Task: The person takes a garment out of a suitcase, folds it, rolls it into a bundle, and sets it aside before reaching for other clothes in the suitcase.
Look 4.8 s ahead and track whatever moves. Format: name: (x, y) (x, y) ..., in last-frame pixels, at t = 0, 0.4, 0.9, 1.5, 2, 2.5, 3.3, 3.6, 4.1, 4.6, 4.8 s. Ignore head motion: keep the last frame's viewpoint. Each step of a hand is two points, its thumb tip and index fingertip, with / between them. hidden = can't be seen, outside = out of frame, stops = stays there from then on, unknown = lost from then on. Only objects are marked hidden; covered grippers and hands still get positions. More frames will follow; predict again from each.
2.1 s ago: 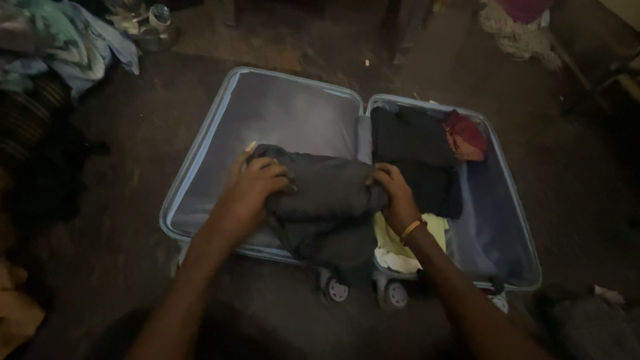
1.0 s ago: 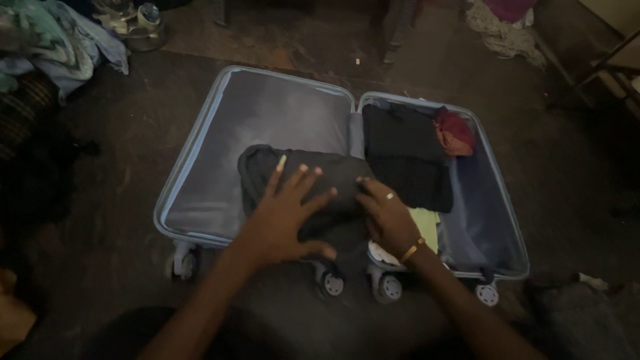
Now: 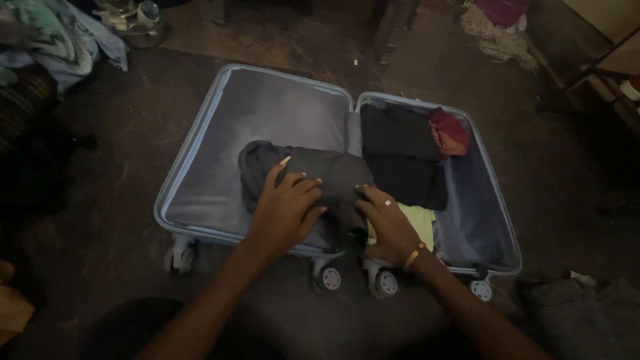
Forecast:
dark grey garment: (306, 186) (308, 180) (308, 178) (302, 179) (304, 176) (305, 177) (309, 174) (314, 164) (299, 181) (296, 185) (295, 185)
left hand: (322, 210)/(320, 196) (319, 194)/(317, 168) (311, 194)/(321, 178) (318, 208)/(330, 181) (316, 214)/(327, 161) (276, 219)/(272, 147) (281, 210)/(283, 159) (283, 178)/(266, 151) (241, 147)/(259, 158) (254, 165)/(263, 173) (248, 162)/(259, 170)
right hand: (362, 241)/(357, 204) (350, 188)/(357, 181) (348, 176)/(364, 154) (338, 216)/(334, 168) (347, 214)/(333, 168) (351, 214)/(335, 169) (357, 195)/(343, 157) (357, 178)/(359, 154) (347, 151)/(338, 161) (342, 160)/(342, 179) (349, 168)/(337, 177)

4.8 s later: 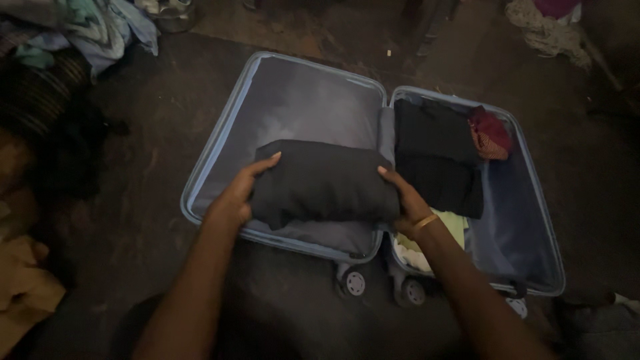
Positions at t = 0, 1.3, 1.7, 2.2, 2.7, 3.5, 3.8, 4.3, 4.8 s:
dark grey garment: (324, 183) (406, 197) (440, 221) (485, 247) (544, 265) (629, 326) outside outside outside
left hand: (278, 156)/(288, 165) (305, 179)/(346, 176) (346, 204)/(373, 195) (394, 221)/(428, 212) (443, 235)/(481, 233) (530, 264)/(576, 268) (549, 270)/(571, 290) outside/(598, 315) outside/(599, 310)
right hand: (383, 169)/(367, 176) (477, 203)/(452, 200) (517, 233)/(489, 227) (567, 269)/(532, 256) (635, 307)/(591, 287) outside outside outside outside

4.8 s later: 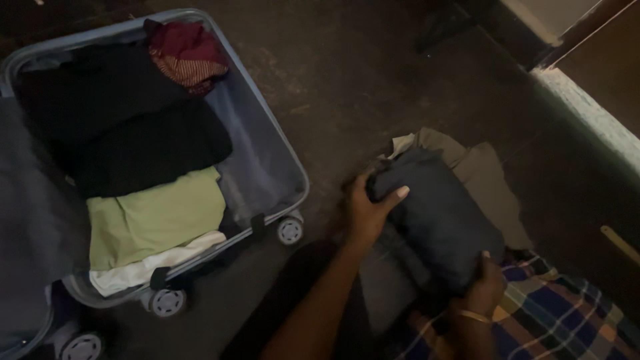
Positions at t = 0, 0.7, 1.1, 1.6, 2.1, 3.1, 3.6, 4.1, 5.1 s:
dark grey garment: (438, 217) (433, 202) (440, 207) (429, 206) (430, 204) (421, 214) (411, 244) (360, 251) (360, 251)
left hand: (407, 190)/(372, 170) (452, 225)/(461, 198) (443, 214)/(447, 181) (432, 212)/(441, 181) (438, 210)/(444, 180) (424, 209)/(417, 175) (344, 192)/(338, 163) (261, 223)/(253, 196) (185, 275)/(184, 265)
right hand: (484, 252)/(482, 250) (449, 223)/(467, 196) (445, 222)/(476, 200) (448, 222)/(472, 197) (442, 213)/(461, 190) (443, 216)/(463, 192) (390, 193)/(407, 165) (304, 186)/(306, 156) (250, 227)/(243, 220)

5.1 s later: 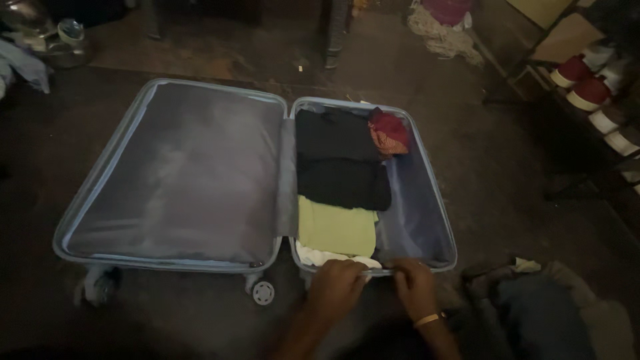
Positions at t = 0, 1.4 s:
left hand: (368, 279)/(365, 273) (376, 242)/(363, 235)
right hand: (398, 271)/(394, 263) (389, 231)/(385, 210)

